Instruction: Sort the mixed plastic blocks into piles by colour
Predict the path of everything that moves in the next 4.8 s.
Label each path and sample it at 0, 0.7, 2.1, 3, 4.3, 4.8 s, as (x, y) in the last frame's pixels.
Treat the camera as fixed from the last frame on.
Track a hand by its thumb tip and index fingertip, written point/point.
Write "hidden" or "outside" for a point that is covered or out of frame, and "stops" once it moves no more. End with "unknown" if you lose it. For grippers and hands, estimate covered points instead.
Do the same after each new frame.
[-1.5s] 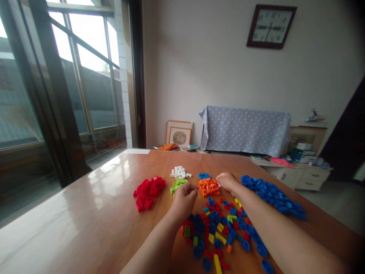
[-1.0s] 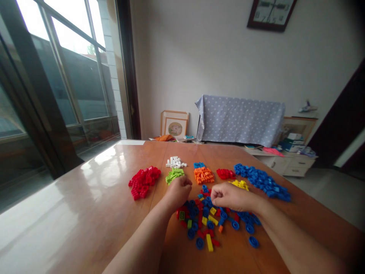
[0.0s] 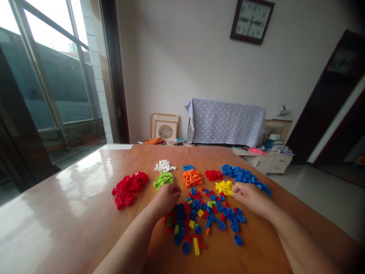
small blue plastic block: hidden hidden (205, 194) (243, 177) (245, 173) hidden
left hand: (178, 197)/(181, 195) (180, 197)/(182, 195) (180, 198)/(184, 196) (180, 196)/(183, 195) (184, 196)/(186, 195) (190, 190)/(188, 192)
right hand: (234, 196)/(235, 196) (230, 201)/(224, 202) (213, 195)/(204, 195) (241, 176)/(241, 178) (245, 172)/(242, 171) (246, 198)/(242, 196)

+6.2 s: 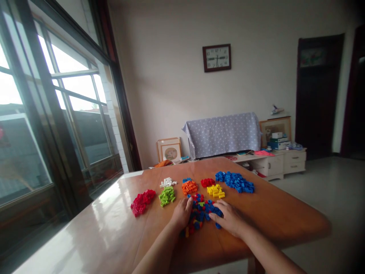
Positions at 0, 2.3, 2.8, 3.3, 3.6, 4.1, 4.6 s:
left hand: (192, 199)/(193, 204) (207, 187)/(202, 196) (200, 181)/(202, 188) (196, 182)/(201, 189) (201, 189)/(203, 197) (201, 189)/(201, 197) (202, 188)/(207, 195)

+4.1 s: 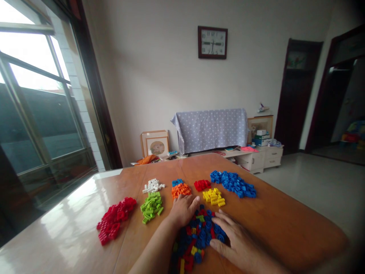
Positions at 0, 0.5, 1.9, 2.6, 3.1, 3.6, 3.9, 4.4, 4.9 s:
blue plastic block: hidden hidden (225, 232) (242, 188) hidden hidden hidden hidden hidden
round blue plastic block: hidden hidden hidden (269, 237) (269, 237) (249, 197) (237, 177) (237, 176) hidden
left hand: (199, 199)/(197, 207) (201, 200)/(205, 205) (165, 189)/(170, 192) (179, 192)/(179, 200) (177, 191)/(177, 199) (179, 193)/(178, 200) (179, 192)/(178, 200) (179, 193)/(178, 201) (186, 200)/(185, 204)
right hand: (215, 242)/(213, 220) (217, 243)/(213, 217) (227, 238)/(224, 234) (242, 187)/(241, 185) (255, 214)/(262, 220) (252, 202)/(249, 201) (238, 179)/(235, 176) (238, 178)/(235, 174) (221, 199)/(221, 201)

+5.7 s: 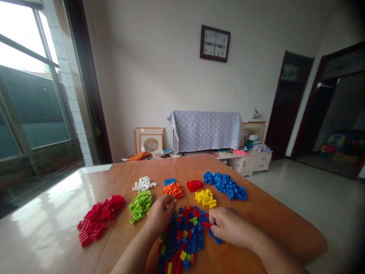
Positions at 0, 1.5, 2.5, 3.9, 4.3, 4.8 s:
red plastic brick: (207, 225) (202, 184) hidden hidden hidden hidden
lime green plastic brick: (194, 220) (194, 220) (194, 220) (192, 218) (181, 206) (179, 203)
left hand: (177, 200)/(176, 205) (174, 201)/(175, 206) (185, 220)/(188, 218) (185, 218)/(188, 217) (184, 205)/(181, 208) (176, 206)/(176, 205)
right hand: (216, 228)/(215, 228) (203, 184)/(204, 188) (201, 226)/(199, 223) (197, 220)/(199, 218) (184, 210)/(185, 209) (181, 204)/(179, 201)

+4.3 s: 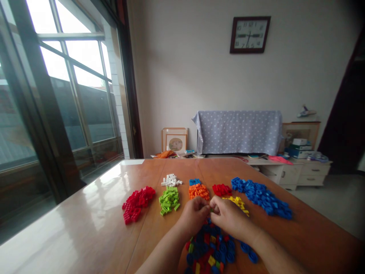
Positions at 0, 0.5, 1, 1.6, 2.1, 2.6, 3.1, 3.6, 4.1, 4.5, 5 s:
left hand: (212, 208)/(210, 210) (204, 207)/(203, 206) (172, 199)/(173, 200) (206, 208)/(206, 211) (190, 199)/(190, 200) (174, 191)/(174, 193) (195, 205)/(201, 202) (201, 214)/(209, 205) (204, 216)/(213, 209) (200, 211)/(208, 206) (198, 210)/(205, 204)
right hand: (212, 213)/(213, 212) (209, 206)/(207, 203) (215, 205)/(214, 203) (209, 213)/(209, 211) (208, 210)/(208, 205) (216, 203)/(215, 202) (221, 206)/(215, 202) (222, 205)/(216, 203) (218, 211)/(209, 200) (238, 190)/(233, 187) (236, 189)/(233, 187)

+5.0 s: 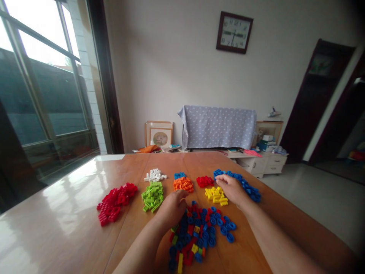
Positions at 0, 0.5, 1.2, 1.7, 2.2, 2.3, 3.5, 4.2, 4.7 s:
pile of mixed plastic blocks: (198, 231) (190, 232) (182, 241) (180, 232) (184, 237) (185, 236) (192, 229) stops
thin red plastic piece: hidden hidden hidden hidden hidden hidden (183, 199) (205, 179) hidden
left hand: (182, 203)/(189, 197) (177, 202)/(183, 200) (177, 199)/(181, 199) (178, 201)/(182, 198) (171, 192)/(175, 190) (171, 191)/(174, 189) (181, 194)/(178, 195) (175, 187)/(173, 191) (174, 188)/(173, 192)
right hand: (218, 180)/(215, 179) (210, 238)/(205, 210) outside/(178, 221) (187, 232)/(190, 208) (172, 218)/(171, 216) (171, 218)/(171, 217) (188, 199)/(189, 199) (207, 181)/(209, 183) (201, 185)/(202, 188)

